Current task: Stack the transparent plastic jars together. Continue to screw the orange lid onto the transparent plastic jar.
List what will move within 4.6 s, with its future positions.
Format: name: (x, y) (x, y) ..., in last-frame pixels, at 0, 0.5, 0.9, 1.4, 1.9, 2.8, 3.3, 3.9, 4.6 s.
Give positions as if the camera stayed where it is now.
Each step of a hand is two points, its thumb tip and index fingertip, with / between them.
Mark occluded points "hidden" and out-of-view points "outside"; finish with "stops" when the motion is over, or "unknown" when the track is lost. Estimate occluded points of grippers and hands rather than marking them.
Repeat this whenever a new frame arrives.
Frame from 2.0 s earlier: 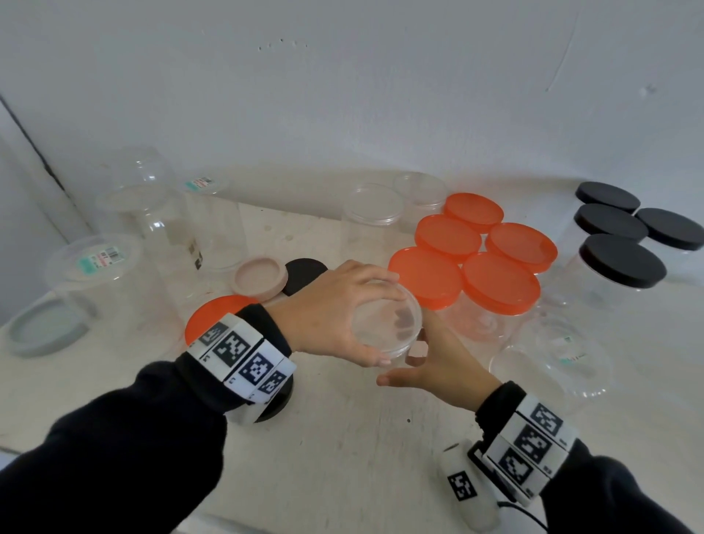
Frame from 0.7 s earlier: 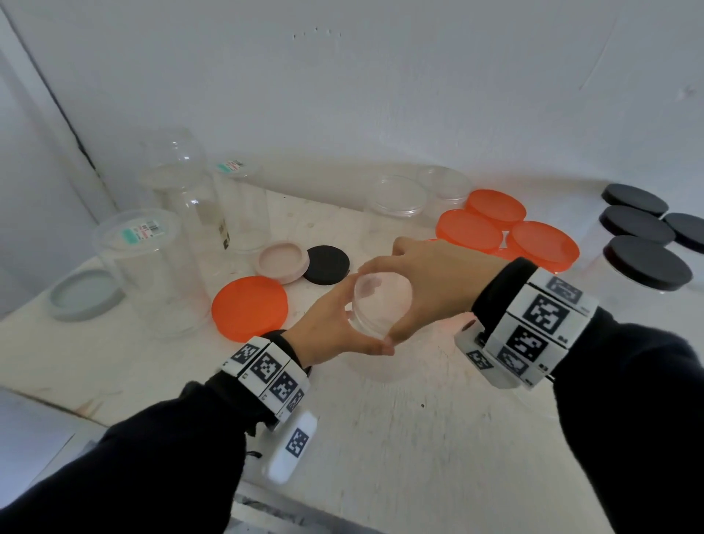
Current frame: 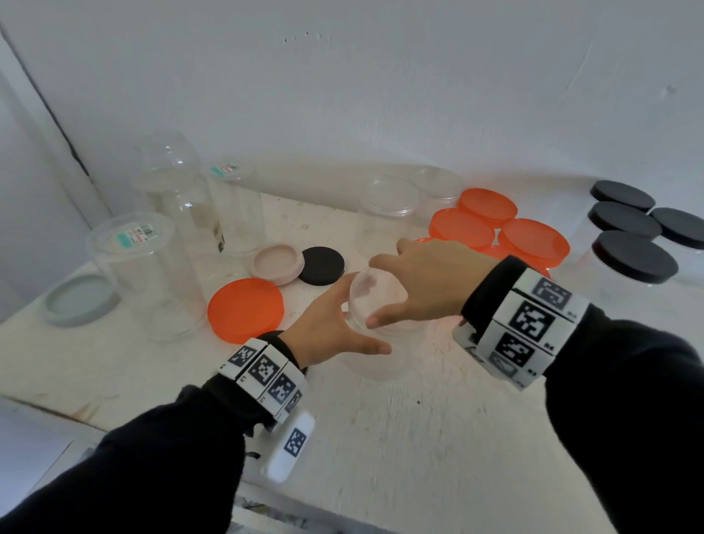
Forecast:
wide clear plastic jar: (385, 337) (383, 338) (382, 339) (381, 331) (359, 287) (385, 262) stops
clear plastic lid: (388, 301) (387, 302) (385, 304) (384, 296) (360, 255) (389, 232) stops
left hand: (394, 347)/(379, 275) (394, 350)/(376, 275) (392, 348)/(378, 274) (388, 344)/(371, 269) (353, 281)/(348, 245) (375, 250)/(365, 222) (331, 284)/(329, 253) (287, 330)/(279, 290) (293, 326)/(290, 275)
right hand: (365, 325)/(367, 269) (362, 328)/(364, 265) (376, 338)/(349, 277) (378, 331)/(356, 278) (373, 282)/(357, 260) (396, 254)/(385, 233) (399, 252)/(390, 233) (398, 262)/(390, 236) (392, 270)/(391, 234)

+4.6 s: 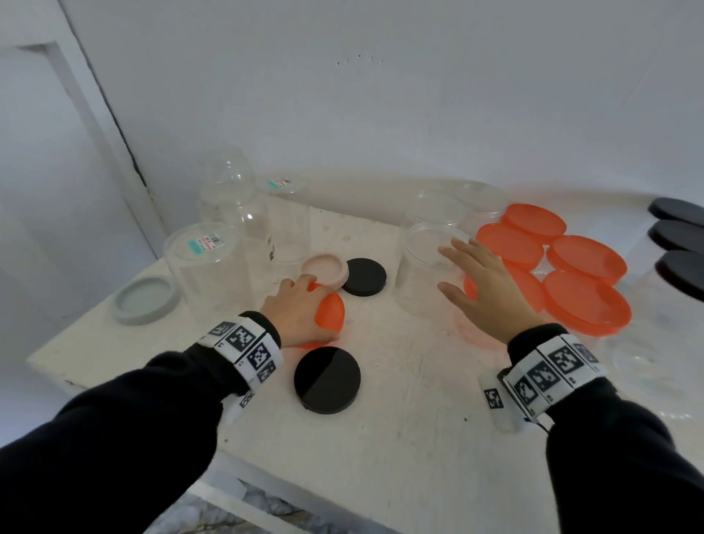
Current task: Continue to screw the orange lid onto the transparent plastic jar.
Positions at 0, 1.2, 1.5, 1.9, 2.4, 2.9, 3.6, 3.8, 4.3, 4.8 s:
orange lid: (316, 314) outside hidden hidden hidden outside hidden hidden hidden outside
clear plastic jar with sticker: (644, 372) outside outside outside outside outside outside outside stops
left hand: (340, 335)/(337, 285) (619, 384)/(589, 304) (673, 398)/(639, 314) outside/(691, 332) outside outside outside outside outside outside
right hand: (441, 284)/(440, 248) (636, 447)/(632, 350) (695, 470)/outside outside outside outside outside outside outside outside

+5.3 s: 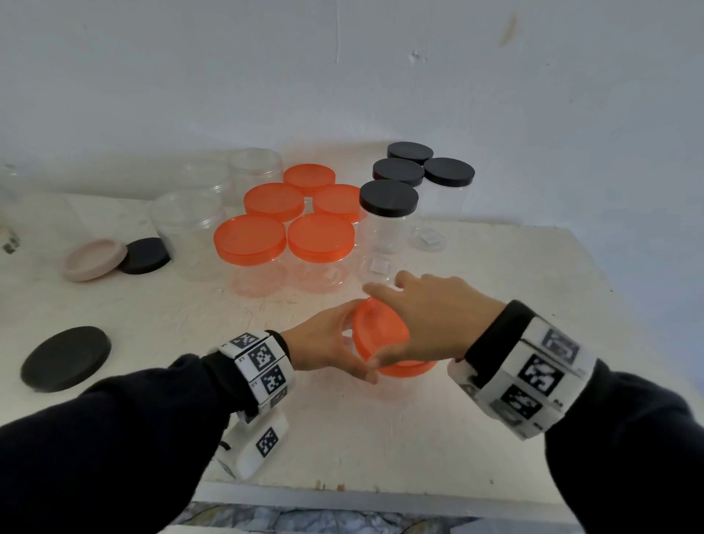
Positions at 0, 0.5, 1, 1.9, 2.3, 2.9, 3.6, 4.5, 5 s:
orange lid: (394, 336) (387, 331) (378, 327) (374, 322) (338, 298) (297, 281) (294, 278) (300, 275) (300, 275)
clear plastic jar with sticker: (391, 373) (383, 373) (372, 368) (367, 357) (331, 331) (290, 317) (273, 322) hidden hidden
large black lid: (66, 358) (66, 358) (66, 358) (66, 358) (66, 358) (66, 358) (74, 355) outside outside
left hand: (380, 380)/(387, 307) (371, 375)/(380, 307) (365, 369)/(364, 303) (372, 371)/(365, 297) (328, 336)/(319, 281) (284, 312)/(278, 272) (106, 371)/(95, 320) outside outside
right hand: (369, 367)/(360, 294) (360, 359)/(356, 293) (343, 349)/(352, 290) (368, 363)/(348, 296) (335, 335)/(334, 295) (305, 314)/(300, 285) (265, 306)/(281, 275) (118, 300)/(122, 269) outside

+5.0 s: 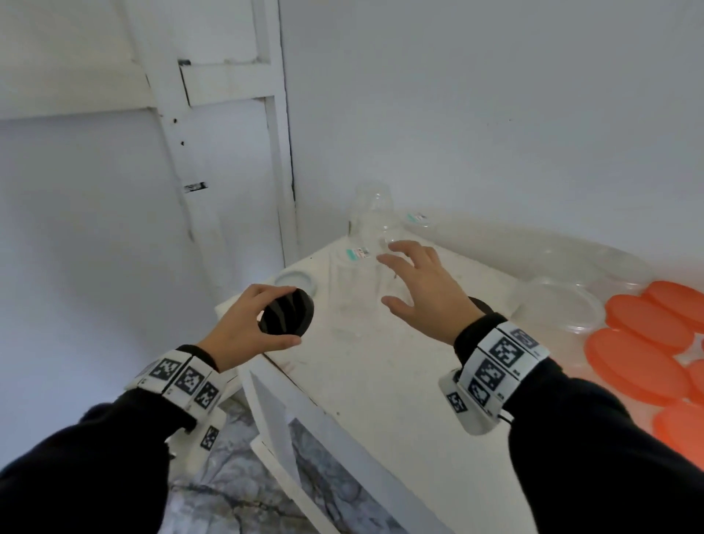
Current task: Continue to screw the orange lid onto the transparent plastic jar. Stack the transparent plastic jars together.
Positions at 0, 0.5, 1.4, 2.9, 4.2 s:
large black lid: (286, 313) (271, 283) (309, 280) (451, 307) (451, 310)
tall clear jar with sticker: (355, 292) (357, 293) (411, 318) (478, 374) (446, 364)
left hand: (302, 340)/(299, 288) (291, 311)/(293, 265) (328, 309)/(330, 258) (465, 339)/(480, 291) (467, 367)/(469, 310)
right hand: (382, 297)/(378, 256) (349, 296)/(366, 267) (419, 358)/(448, 305) (445, 387)/(487, 349) (458, 353)/(430, 287)

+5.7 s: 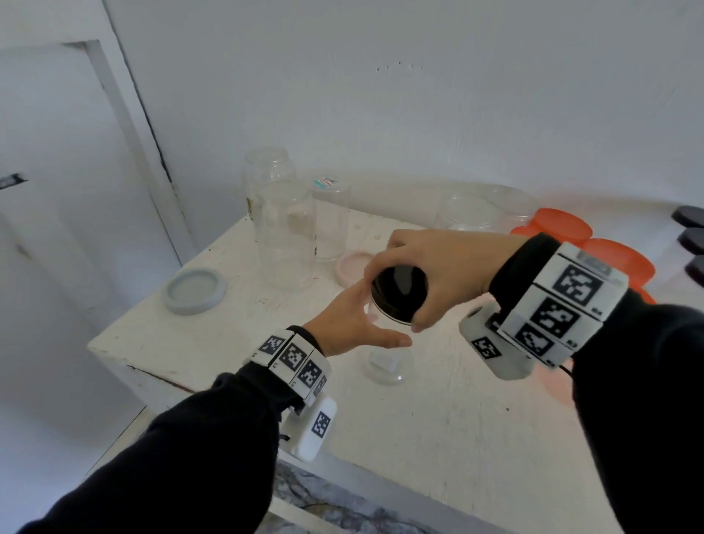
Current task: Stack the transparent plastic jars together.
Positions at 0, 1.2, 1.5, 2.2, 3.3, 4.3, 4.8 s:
orange lid: hidden hidden hidden hidden hidden (641, 359) (622, 355)
clear plastic jar with sticker: (558, 381) hidden hidden hidden hidden (645, 399) (636, 396)
large black lid: (400, 292) (408, 301) (407, 305) (404, 308) (444, 325) outside outside
tall clear jar with sticker: (391, 338) (393, 346) (392, 348) (392, 352) (423, 371) outside outside
left hand: (410, 338)/(405, 277) (414, 346)/(404, 277) (414, 346)/(406, 277) (418, 348)/(398, 278) (448, 370)/(439, 298) (686, 365)/(652, 313) outside/(626, 316)
right hand: (400, 329)/(361, 283) (374, 320)/(383, 274) (411, 342)/(356, 292) (372, 324)/(374, 272) (417, 343)/(402, 285) outside outside

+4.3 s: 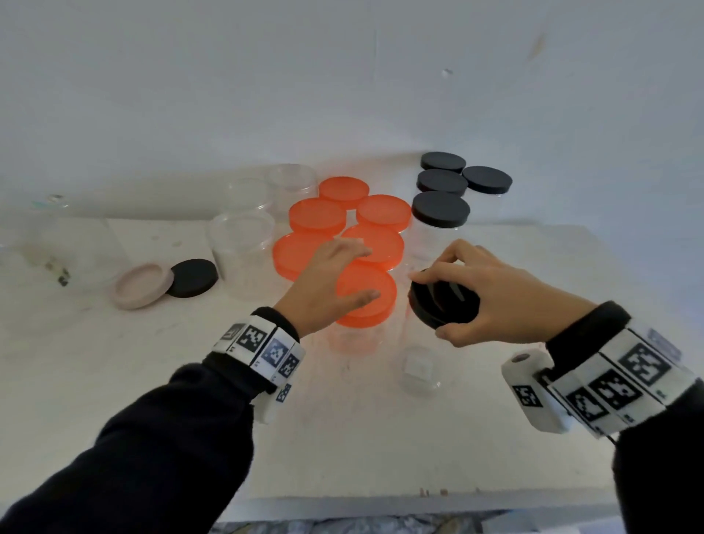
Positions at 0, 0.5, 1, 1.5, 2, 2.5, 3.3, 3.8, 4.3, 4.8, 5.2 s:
large black lid: (444, 301) (483, 252) (475, 241) (505, 238) hidden hidden hidden hidden hidden hidden hidden
tall clear jar with sticker: (429, 350) (469, 298) (464, 286) (459, 301) hidden hidden hidden hidden hidden hidden hidden
pale pink lid: (142, 285) (142, 285) (142, 285) (142, 285) (142, 285) (156, 283) (132, 260) outside outside outside outside
clear jar with rounded shoulders: (33, 281) (33, 281) (33, 281) (33, 281) (33, 281) (33, 281) (33, 281) (33, 281) (37, 274) (76, 278) (129, 277)
left hand: (378, 291)/(372, 252) (398, 301)/(376, 259) (398, 298)/(377, 259) (347, 287)/(335, 252) (138, 320)/(136, 274) (160, 302)/(153, 257) (133, 282)/(131, 223) outside outside outside outside
right hand: (433, 330)/(405, 277) (458, 291)/(460, 229) (451, 283)/(459, 233) (402, 246)/(410, 217) (165, 261)/(169, 234) (198, 268)/(205, 215) (201, 267)/(208, 221) outside outside (56, 313)/outside (79, 308)/(75, 232)

